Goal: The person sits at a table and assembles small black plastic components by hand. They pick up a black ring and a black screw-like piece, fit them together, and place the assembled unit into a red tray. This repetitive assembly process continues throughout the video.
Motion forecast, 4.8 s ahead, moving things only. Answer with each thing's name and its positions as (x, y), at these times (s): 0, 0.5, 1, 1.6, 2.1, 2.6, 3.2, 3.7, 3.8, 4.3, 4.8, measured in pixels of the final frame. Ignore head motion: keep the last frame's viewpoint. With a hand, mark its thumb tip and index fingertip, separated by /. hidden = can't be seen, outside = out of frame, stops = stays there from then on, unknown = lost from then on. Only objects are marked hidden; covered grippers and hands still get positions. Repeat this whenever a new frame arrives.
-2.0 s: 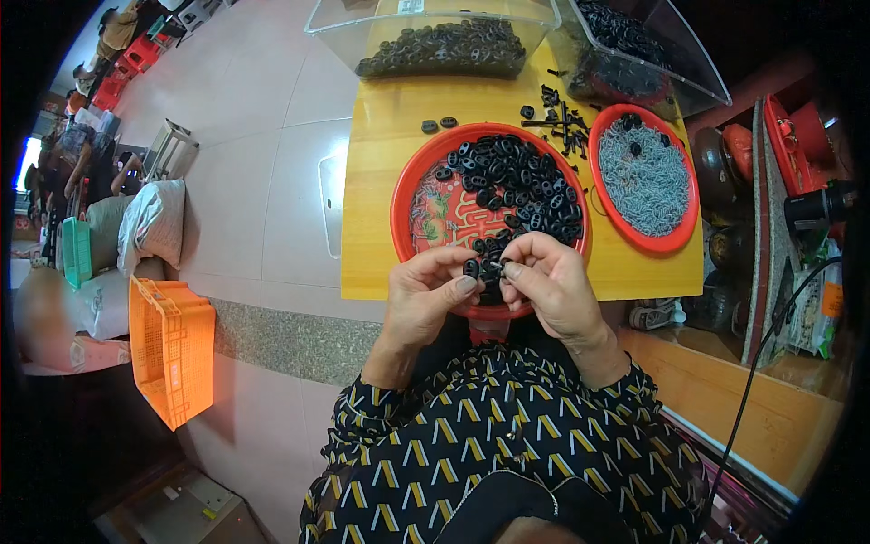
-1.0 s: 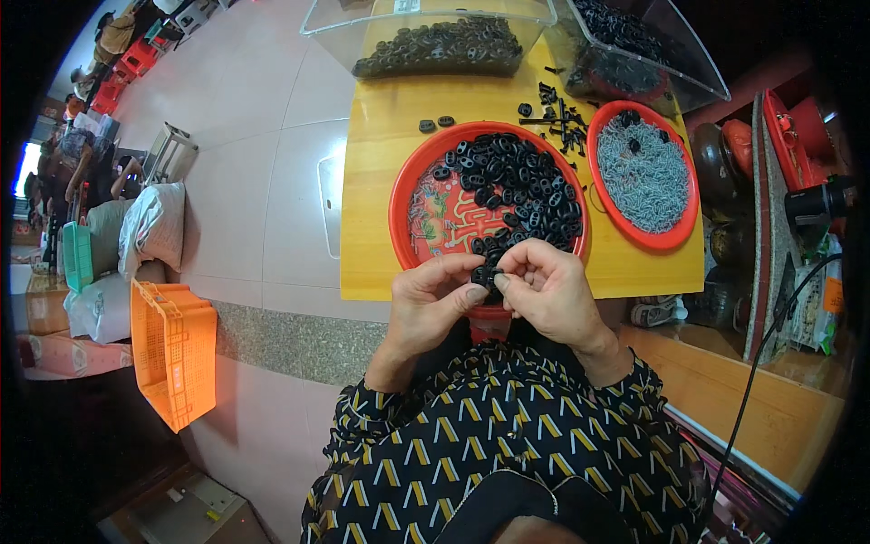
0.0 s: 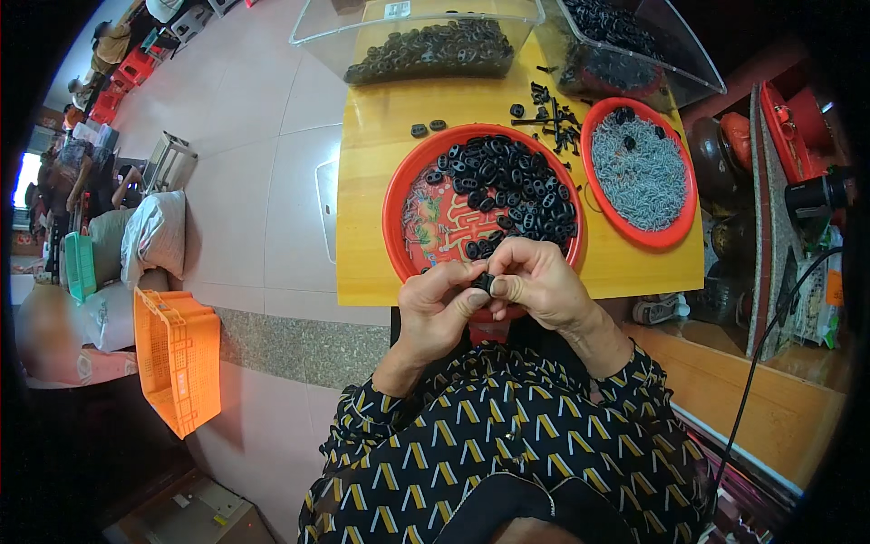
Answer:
small black plastic insert: hidden hidden hidden hidden hidden hidden hidden (493, 240) (494, 240) (488, 248) (452, 246)
left hand: (485, 292)/(481, 267) (475, 284)/(474, 251) (476, 292)/(472, 251) (451, 285)/(447, 264) (452, 284)/(448, 264) (456, 284)/(452, 263) (441, 242)/(445, 233) (444, 235)/(441, 224) (442, 234)/(441, 223) (443, 229)/(441, 218) (442, 246)/(442, 235)
right hand: (492, 283)/(495, 279) (488, 268)/(484, 266) (487, 269)/(489, 270) (538, 218)/(531, 213) (528, 236)/(519, 231) (521, 245)/(515, 237) (517, 243)/(509, 239) (504, 251)/(510, 241) (505, 252)/(513, 242) (496, 252)/(488, 245) (455, 249)/(451, 254)

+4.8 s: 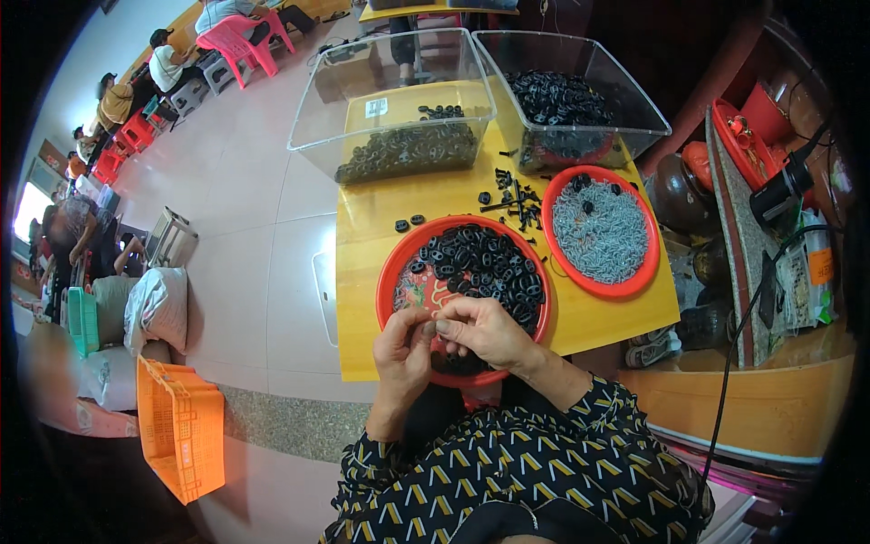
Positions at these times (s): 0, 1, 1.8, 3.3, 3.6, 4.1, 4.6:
small black plastic insert: (436, 324) (442, 326) (457, 306) (455, 341) (458, 343) (462, 344) (470, 328)
tiny metal spring: hidden (436, 333) (435, 331) (451, 345) (454, 342) (460, 337) (465, 333)
left hand: (429, 325)/(428, 315) (440, 331)/(439, 317) (435, 336)/(430, 333) (443, 346)/(445, 342) (450, 350)/(450, 349) (459, 348)/(458, 352) (457, 341)/(456, 331)
right hand: (439, 326)/(437, 331) (443, 324)/(441, 334) (457, 306)/(453, 298) (461, 345)/(456, 337) (468, 343)/(463, 339) (470, 348)/(467, 343) (476, 331)/(471, 321)

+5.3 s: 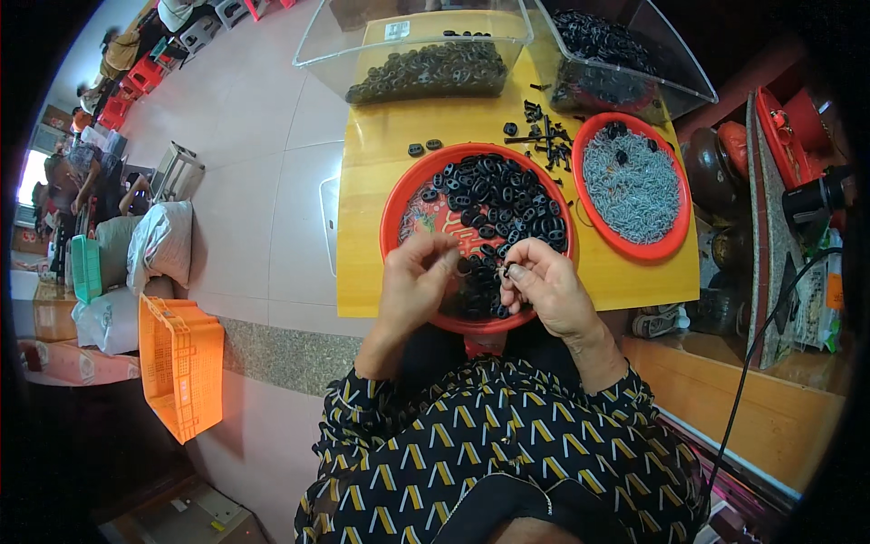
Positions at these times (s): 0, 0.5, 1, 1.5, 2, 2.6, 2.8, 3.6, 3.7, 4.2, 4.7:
small black plastic insert: (508, 269) (513, 279) (503, 271) (483, 275) (480, 275) (481, 278) (482, 277) (472, 283) (472, 284) (478, 289) hidden
black oval plastic ring: hidden hidden (456, 266) (450, 280) (458, 282) (460, 284) (461, 284) (463, 285) (463, 285) (470, 288) (470, 292)
tiny metal spring: (503, 271) (506, 280) (498, 275) (477, 276) (473, 277) (475, 280) (476, 280) hidden hidden hidden hidden
left hand: (455, 256)/(458, 250) (462, 217)/(459, 200) (450, 262)/(451, 254) (450, 290)/(450, 265) (458, 296)/(458, 270) (462, 299)/(461, 272) (462, 298)/(462, 271) (461, 295)/(461, 272) (462, 295)/(464, 273) (466, 299)/(468, 276) (473, 302)/(473, 281)
right hand: (510, 270)/(505, 267) (517, 278)/(512, 273) (508, 270)/(506, 265) (490, 278)/(485, 271) (483, 279)/(483, 273) (483, 281)/(484, 277) (484, 281)/(483, 275) (478, 282)/(472, 277) (479, 283)/(474, 278) (482, 286)/(478, 278) (478, 288)/(479, 283)

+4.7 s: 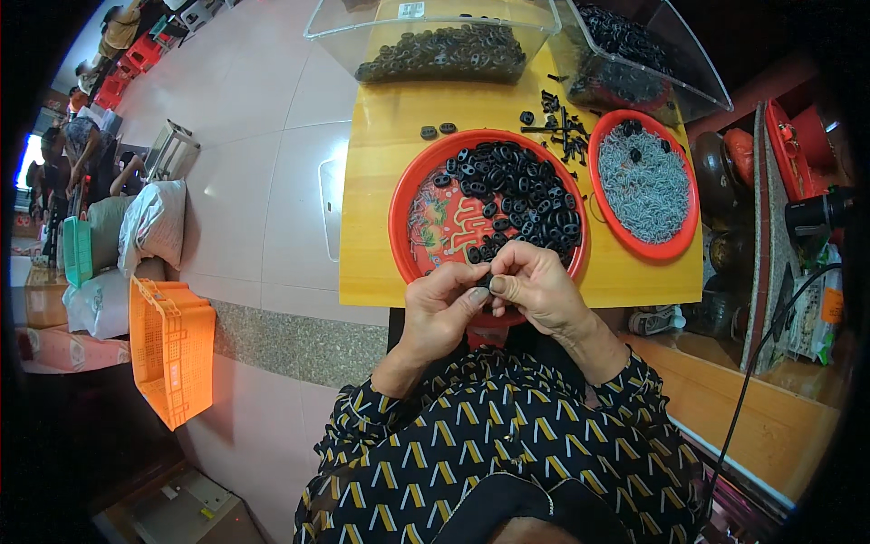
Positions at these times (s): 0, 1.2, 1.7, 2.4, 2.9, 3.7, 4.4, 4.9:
small black plastic insert: hidden hidden hidden hidden (494, 246) (452, 254) (450, 261) (466, 235)
left hand: (486, 293)/(487, 272) (467, 294)/(461, 261) (444, 291)/(443, 267) (440, 246)/(445, 237) (445, 244)/(443, 230) (445, 252)/(445, 250) (444, 258)/(446, 267) (433, 256)/(435, 256)
right hand: (493, 279)/(493, 274) (525, 246)/(525, 249) (527, 220)/(522, 211) (506, 245)/(497, 238) (503, 252)/(503, 241) (454, 261)/(452, 259) (460, 259)/(460, 259) (465, 238)/(465, 231)

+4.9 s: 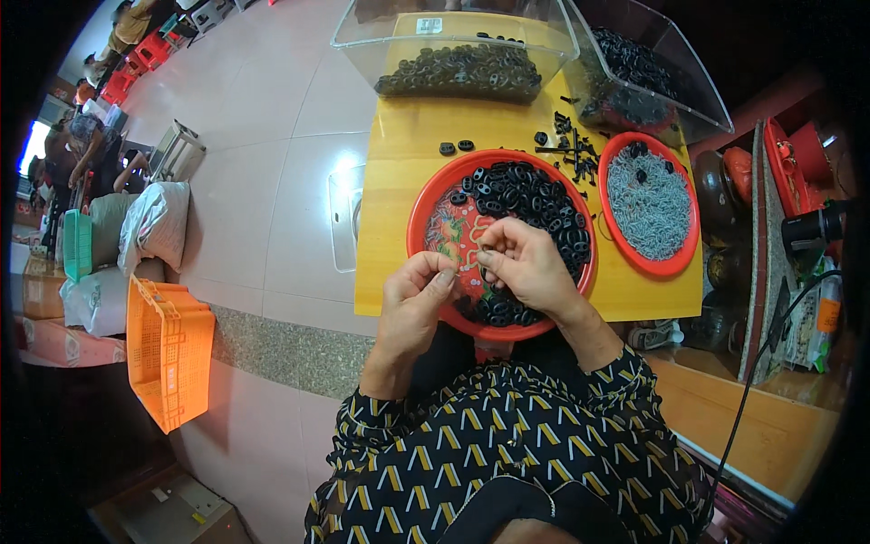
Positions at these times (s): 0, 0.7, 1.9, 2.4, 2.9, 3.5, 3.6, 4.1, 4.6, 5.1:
small black plastic insert: (483, 250) (502, 287) (500, 293) (512, 283) (545, 276) (538, 279) (529, 278) (511, 281) (507, 287) (507, 292)
black oval plastic ring: hidden hidden hidden hidden hidden (497, 245) (498, 258) (487, 281) (491, 288) (495, 292)
tiny metal spring: (455, 272) (493, 287) (496, 291) (507, 283) (539, 276) (532, 277) (523, 278) (504, 281) hidden hidden
left hand: (451, 270)/(453, 270) (484, 285)/(490, 288) (489, 289)/(492, 293) (491, 279)/(495, 275) (496, 239)/(502, 227) (491, 243)/(499, 224) (491, 259)/(499, 242) (481, 288)/(488, 266) (483, 297)/(492, 272) (489, 300)/(498, 277)
right hand: (481, 254)/(482, 247) (509, 284)/(503, 278) (504, 296)/(505, 291) (518, 283)/(520, 279) (545, 278)/(545, 272) (546, 279)/(541, 272) (538, 279)/(531, 270) (519, 284)/(516, 275) (513, 293)/(512, 284) (512, 296)/(512, 289)

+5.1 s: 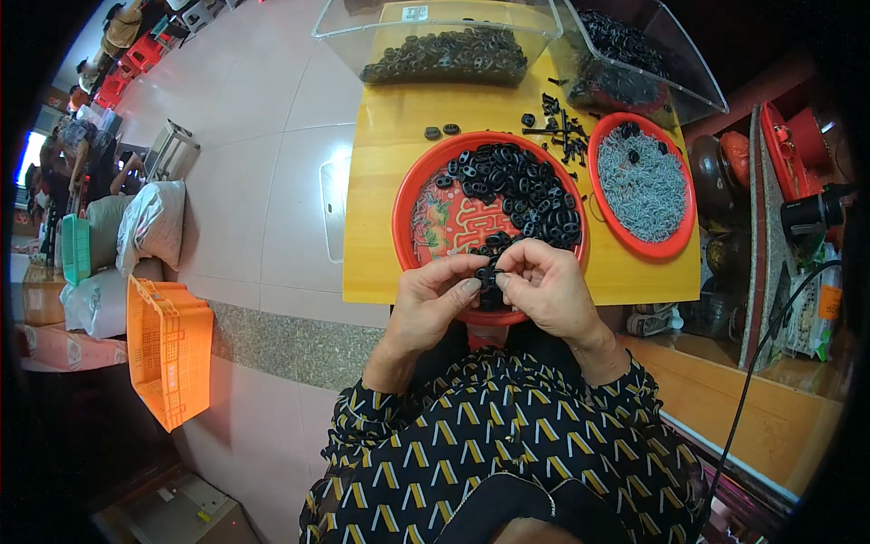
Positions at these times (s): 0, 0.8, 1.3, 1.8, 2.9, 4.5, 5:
small black plastic insert: hidden hidden hidden hidden hidden (483, 254) (496, 269)
left hand: (476, 284)/(485, 260) (479, 298)/(486, 271) (486, 292)/(492, 268) (474, 289)/(468, 252) (461, 239)/(463, 222) (468, 263)/(471, 259) (460, 267)/(461, 254)
right hand: (500, 279)/(500, 272) (498, 290)/(492, 283) (492, 285)/(492, 280) (517, 247)/(515, 250) (496, 211)/(497, 205) (487, 256)/(483, 250) (500, 270)/(496, 269)

